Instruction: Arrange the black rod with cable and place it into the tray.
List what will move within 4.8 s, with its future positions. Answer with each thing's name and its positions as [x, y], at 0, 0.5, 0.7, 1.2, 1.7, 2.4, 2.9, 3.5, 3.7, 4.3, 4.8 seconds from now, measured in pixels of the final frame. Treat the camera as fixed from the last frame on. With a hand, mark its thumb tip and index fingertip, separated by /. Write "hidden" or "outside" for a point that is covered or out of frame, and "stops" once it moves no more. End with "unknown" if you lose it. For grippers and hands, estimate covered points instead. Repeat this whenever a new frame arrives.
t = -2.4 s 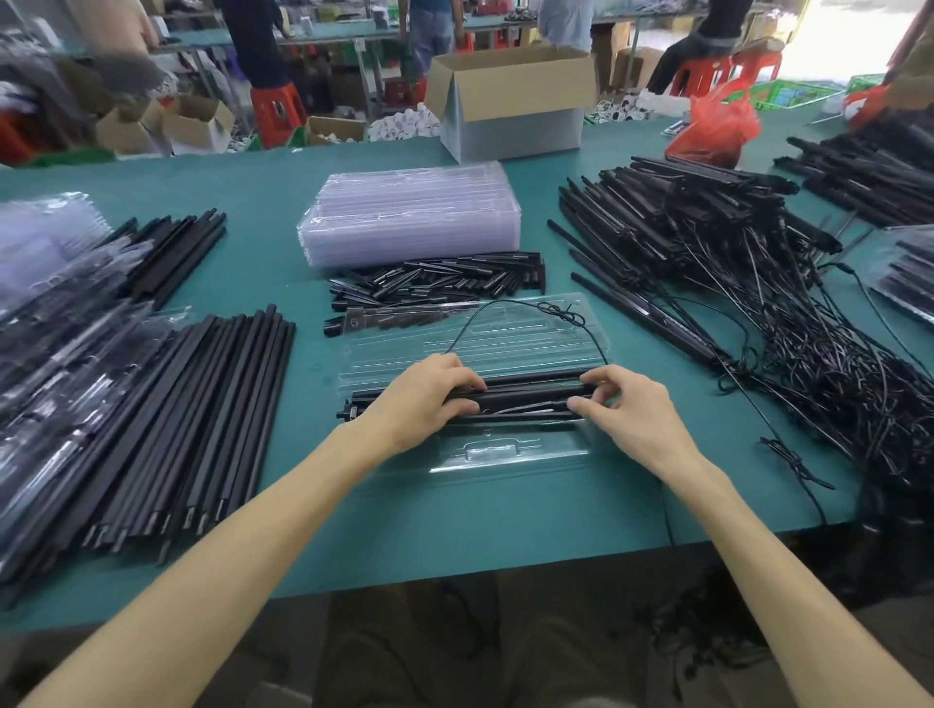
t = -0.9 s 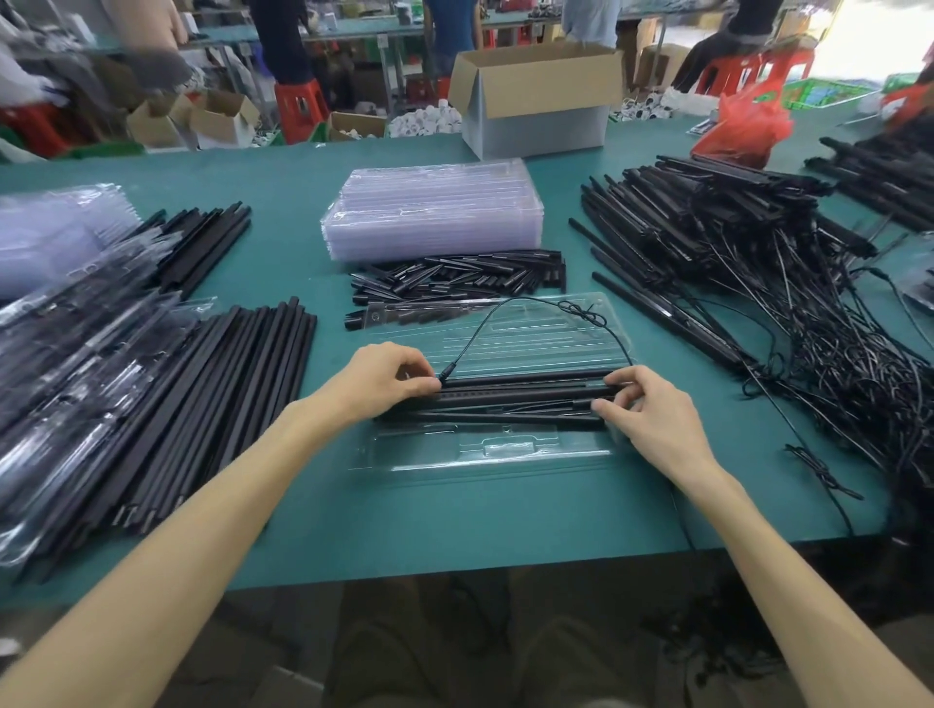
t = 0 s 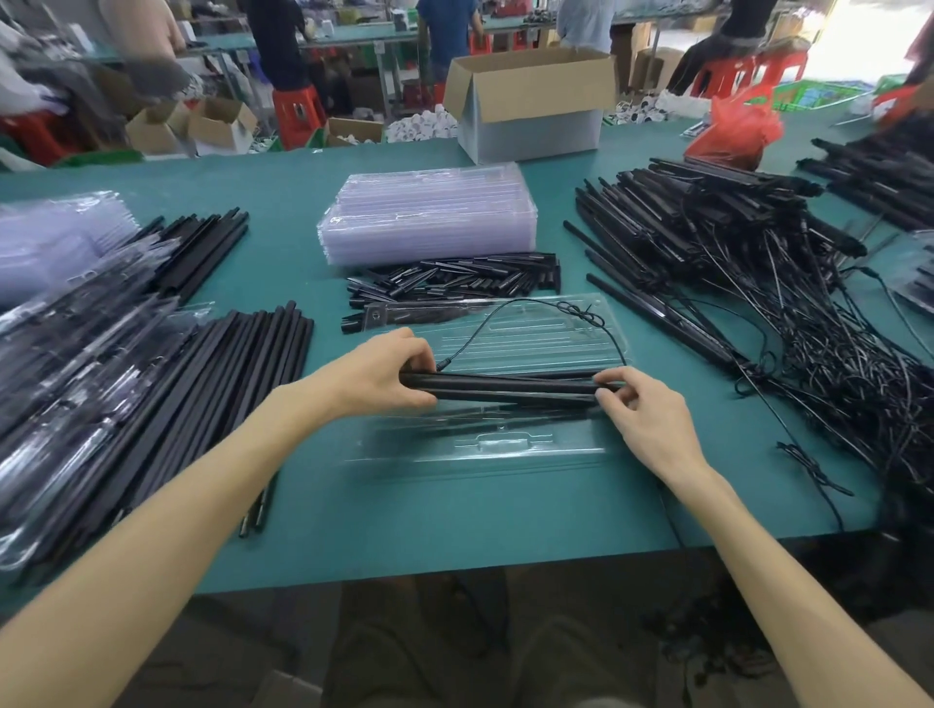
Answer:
black rod lamp with cable: [504, 388] [502, 367] [501, 372] [502, 396] [497, 396] [498, 399] [498, 398] [496, 400] [496, 399] [513, 401] [528, 401]
left hand: [433, 403]/[429, 377] [430, 369]/[424, 309] [435, 385]/[401, 337] [433, 411]/[425, 396] [419, 417]/[416, 404] [440, 430]/[441, 421] [451, 414]/[449, 378] [474, 413]/[474, 375] [470, 380]/[486, 372] [505, 402]/[529, 391] [511, 411]/[519, 404]
right hand: [603, 390]/[594, 382] [611, 376]/[601, 374] [619, 377]/[613, 365] [610, 377]/[603, 376] [598, 396]/[593, 388] [604, 394]/[594, 386] [607, 390]/[596, 385] [641, 361]/[638, 341] [658, 346]/[646, 333] [735, 271]/[691, 251] [703, 302]/[648, 300]

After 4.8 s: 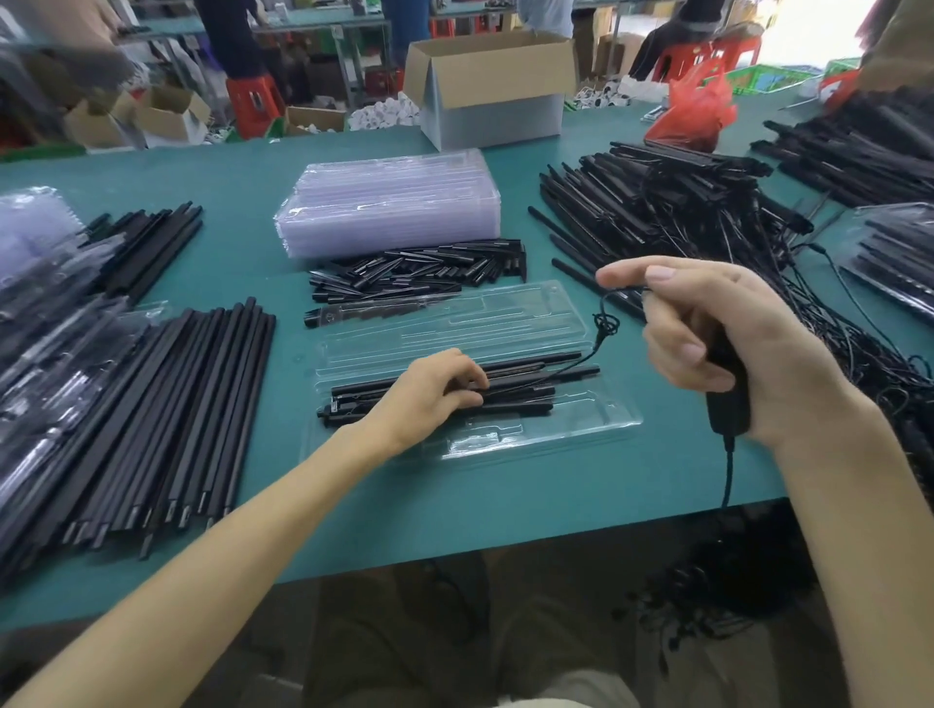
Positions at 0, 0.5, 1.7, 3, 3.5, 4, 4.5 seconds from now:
black rod lamp with cable: [490, 385] [480, 383] [434, 395] [448, 393] [456, 396] [468, 389] [487, 390]
left hand: [478, 397]/[486, 389] [470, 380]/[472, 376] [554, 334]/[558, 337] [561, 485]/[558, 503] [394, 354]/[387, 363] [453, 379]/[451, 368] [497, 377]/[491, 361]
right hand: [649, 278]/[598, 278] [675, 252]/[627, 254] [624, 251]/[621, 274] [573, 325]/[562, 319] [602, 351]/[588, 343] [553, 359]/[542, 362] [556, 349]/[566, 340]

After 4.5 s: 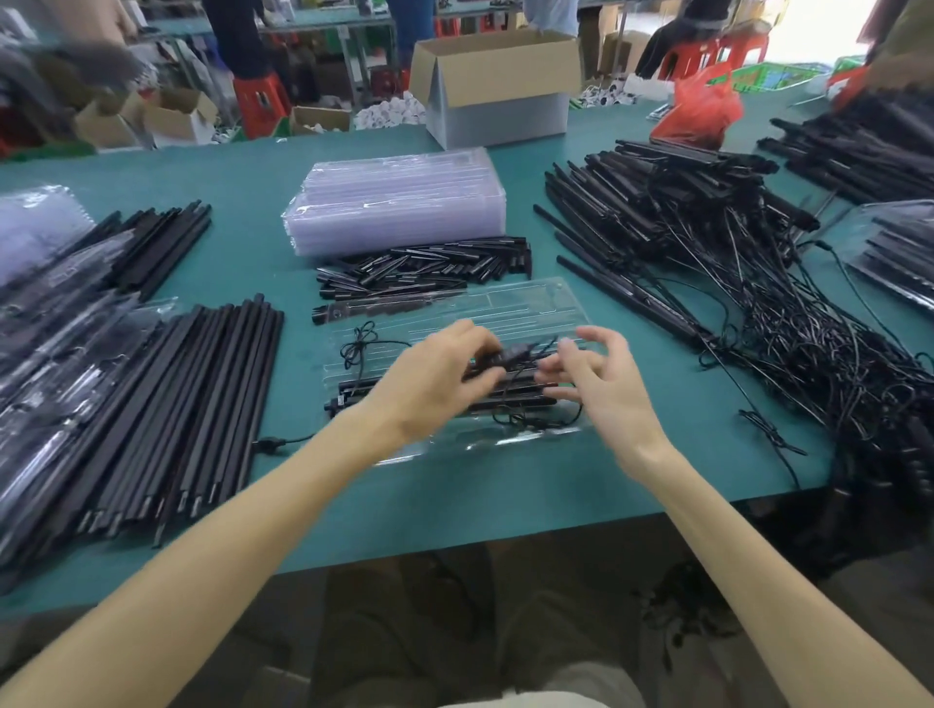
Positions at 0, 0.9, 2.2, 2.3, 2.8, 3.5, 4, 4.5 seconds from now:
left hand: [503, 372]/[497, 356] [476, 431]/[473, 418] [477, 443]/[472, 428] [475, 445]/[471, 430] [476, 447]/[471, 431] [479, 447]/[469, 432] [486, 443]/[477, 429] [501, 436]/[492, 427]
right hand: [562, 344]/[572, 336] [555, 397]/[564, 399] [582, 404]/[576, 402] [578, 406]/[577, 407] [518, 350]/[533, 382] [558, 413]/[574, 401] [558, 414]/[578, 408] [561, 413]/[577, 408]

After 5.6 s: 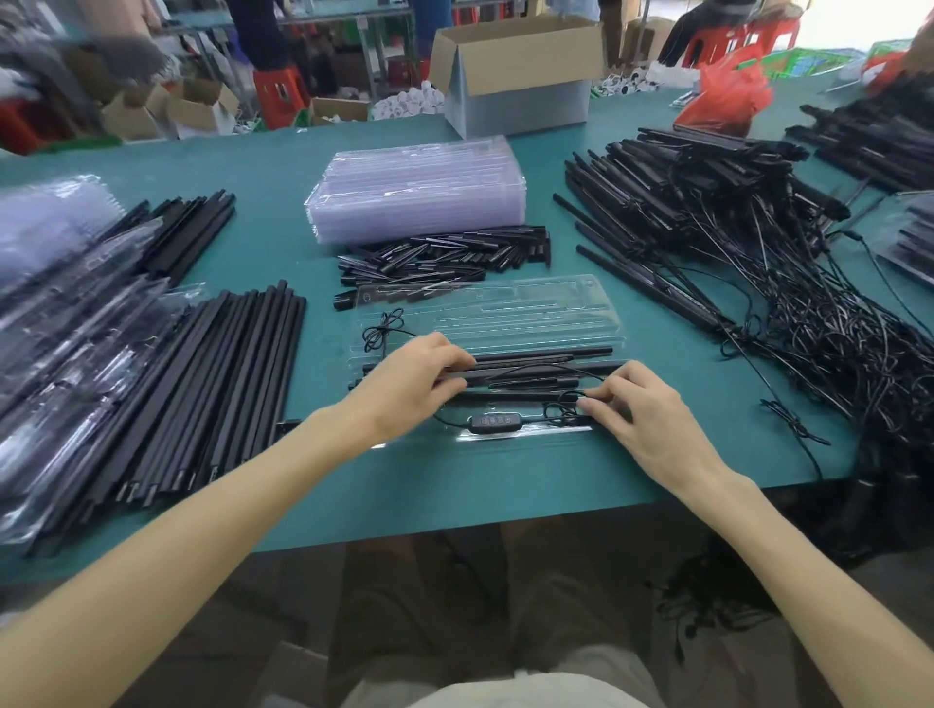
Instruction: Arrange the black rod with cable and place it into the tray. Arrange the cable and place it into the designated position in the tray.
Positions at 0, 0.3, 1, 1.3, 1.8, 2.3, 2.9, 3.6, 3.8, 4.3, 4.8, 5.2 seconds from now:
black rod lamp with cable: [490, 374] [536, 369] [486, 375] [486, 372] [483, 377] [486, 379] [482, 376] [517, 362] [513, 359] [492, 361] [489, 361] [505, 376]
clear plastic clamshell tray: [487, 358] [487, 358] [487, 358] [487, 358] [487, 358] [487, 358] [487, 358] [487, 358] [487, 358] [489, 349] [489, 337] [500, 369]
left hand: [461, 377]/[472, 359] [528, 375]/[534, 341] [398, 319]/[368, 310] [382, 326]/[378, 326] [288, 384]/[303, 382] [357, 378]/[354, 363] [368, 393]/[368, 374] [509, 365]/[508, 328] [502, 333]/[500, 313] [484, 278]/[481, 272] [499, 259]/[497, 227] [500, 356]/[515, 343]
right hand: [584, 405]/[597, 413] [583, 404]/[595, 407] [592, 403]/[540, 365] [591, 401]/[540, 363] [591, 400]/[541, 368] [593, 401]/[541, 368] [591, 401]/[540, 365] [585, 389]/[541, 352] [586, 389]/[543, 350] [583, 391]/[544, 349] [585, 389]/[546, 348] [588, 396]/[554, 349]

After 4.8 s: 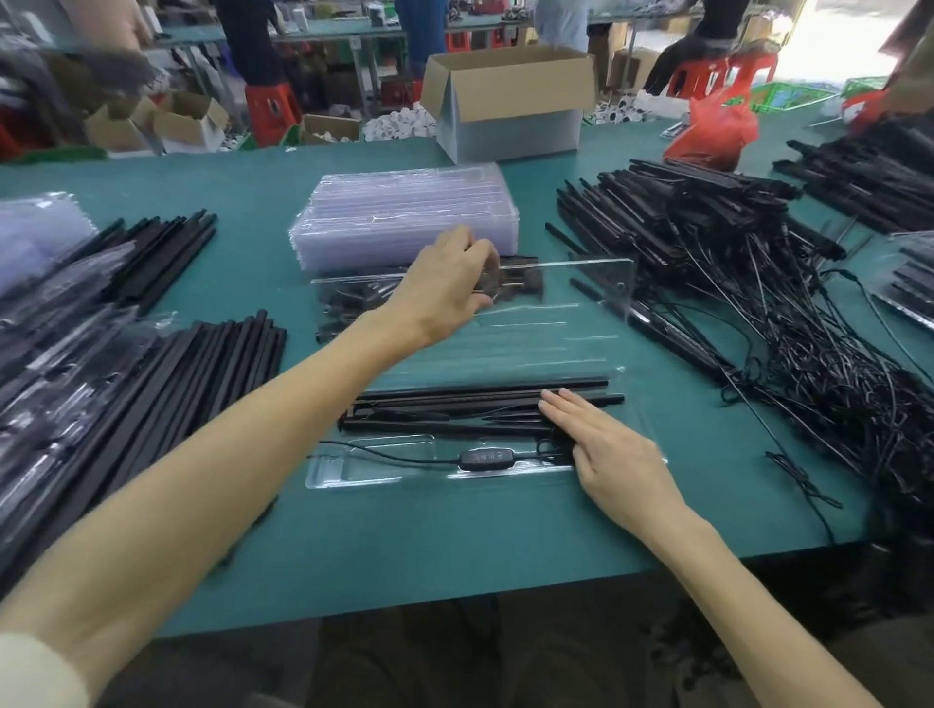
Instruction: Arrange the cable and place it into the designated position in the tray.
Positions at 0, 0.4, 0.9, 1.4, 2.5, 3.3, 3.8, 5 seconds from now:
black rod lamp with cable: [479, 406] [495, 422] [479, 416] [484, 414] [533, 410] [537, 410] [546, 412] [481, 416]
clear plastic clamshell tray: [479, 380] [490, 421] [486, 425] [488, 424] [482, 392] stops
left hand: [490, 298]/[489, 265] [491, 408]/[507, 390] [486, 459]/[491, 430] [484, 456]/[489, 429] [520, 431]/[533, 413] [530, 426]/[526, 420] [538, 423]/[535, 421] [571, 465]/[557, 448]
right hand: [581, 438]/[539, 393] [584, 445]/[548, 395] [596, 481]/[569, 442] [597, 486]/[575, 445] [571, 444]/[570, 423] [577, 454]/[569, 419] [582, 459]/[575, 444] [593, 483]/[579, 454]

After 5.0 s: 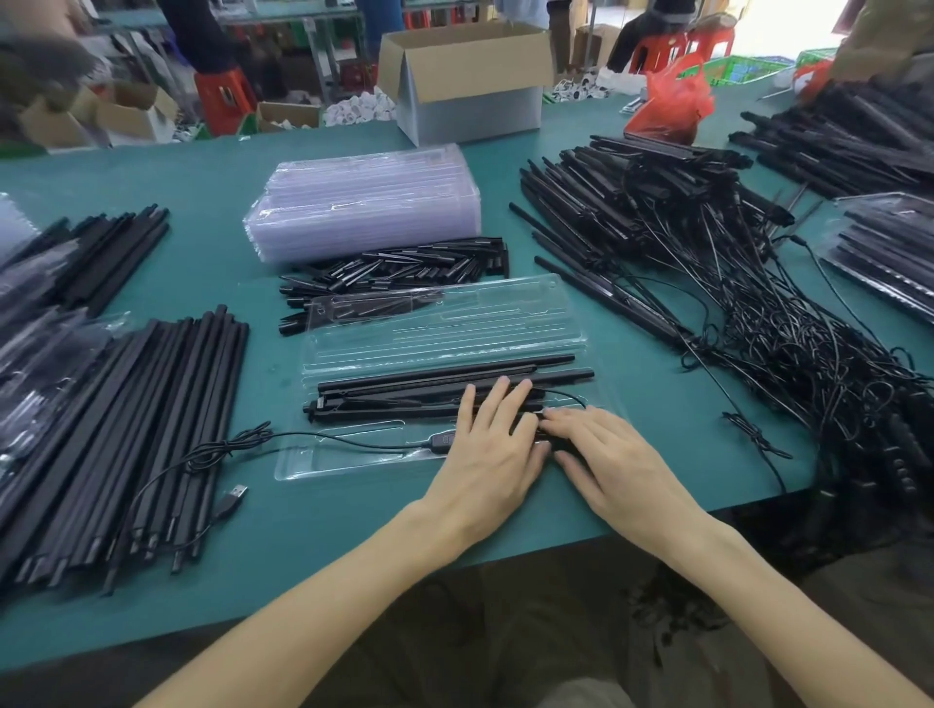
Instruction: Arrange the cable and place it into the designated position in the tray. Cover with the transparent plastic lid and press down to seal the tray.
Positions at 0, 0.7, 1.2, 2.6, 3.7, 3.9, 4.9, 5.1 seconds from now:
clear plastic clamshell tray: [445, 372] [445, 372] [445, 372] [445, 369] [445, 408] [451, 410] [444, 412] [442, 412]
left hand: [540, 438]/[527, 423] [538, 440]/[526, 419] [539, 439]/[532, 398] [545, 443]/[559, 406] [557, 455]/[563, 405] [563, 467]/[566, 406] [556, 475]/[536, 402] [555, 474]/[533, 401]
right hand: [561, 453]/[547, 426] [555, 440]/[551, 411] [556, 440]/[555, 407] [473, 299]/[501, 282] [603, 397]/[586, 389] [605, 401]/[586, 391] [592, 414]/[606, 395] [593, 412]/[606, 390]

